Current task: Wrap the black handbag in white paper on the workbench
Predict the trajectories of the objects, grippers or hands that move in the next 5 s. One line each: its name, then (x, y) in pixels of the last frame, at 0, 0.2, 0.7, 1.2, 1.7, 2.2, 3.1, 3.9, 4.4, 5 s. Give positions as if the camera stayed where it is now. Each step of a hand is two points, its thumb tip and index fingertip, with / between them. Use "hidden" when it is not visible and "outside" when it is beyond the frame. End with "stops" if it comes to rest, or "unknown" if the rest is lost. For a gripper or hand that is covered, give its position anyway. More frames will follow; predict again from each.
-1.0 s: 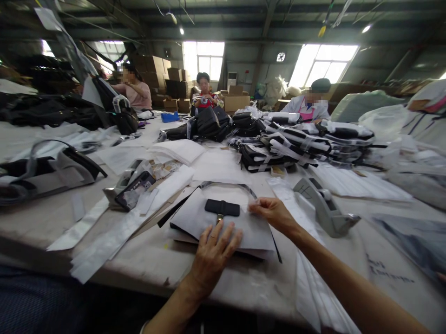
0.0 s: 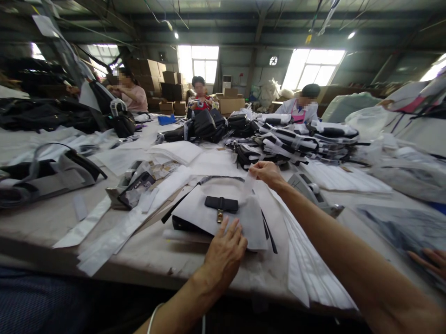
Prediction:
narrow white paper strip: (249, 187) (245, 188) (243, 183) (244, 212) (245, 220) (246, 229) (247, 235) (243, 228) (242, 235) (241, 232)
left hand: (242, 243)/(242, 241) (244, 239)/(247, 235) (247, 243)/(253, 230) (240, 235)/(250, 222) (243, 241)/(251, 240) (241, 236)/(246, 235) (239, 249)/(249, 249) (240, 249)/(247, 245) (240, 252)/(247, 249) (238, 254)/(246, 249)
right hand: (248, 169)/(249, 173) (245, 169)/(245, 172) (244, 163)/(244, 166) (246, 225)/(244, 229) (243, 199)/(238, 201) (252, 241)/(245, 224) (261, 294)/(249, 283) (245, 290)/(238, 288) (242, 234)/(239, 237) (253, 264)/(241, 249)

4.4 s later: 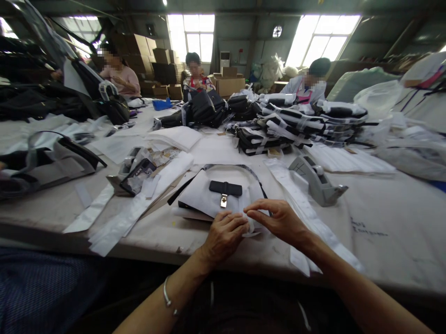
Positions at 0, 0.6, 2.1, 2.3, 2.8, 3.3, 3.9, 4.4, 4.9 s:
narrow white paper strip: (247, 216) (245, 214) (249, 217) (248, 214) (246, 201) (244, 198) (246, 203) stops
piece of clear tape: hidden hidden hidden hidden hidden hidden hidden (330, 179) (318, 182)
left hand: (245, 231)/(252, 228) (244, 233)/(250, 229) (249, 222)/(248, 226) (247, 221)/(247, 225) (245, 216)/(246, 216) (246, 217)/(252, 216) (252, 225)/(256, 219) stops
right hand: (248, 215)/(245, 218) (257, 241)/(246, 229) (262, 235)/(253, 241) (265, 232)/(254, 235) (250, 207)/(255, 216) (248, 206)/(250, 210) (302, 178)/(301, 180) (329, 176)/(332, 181) unknown

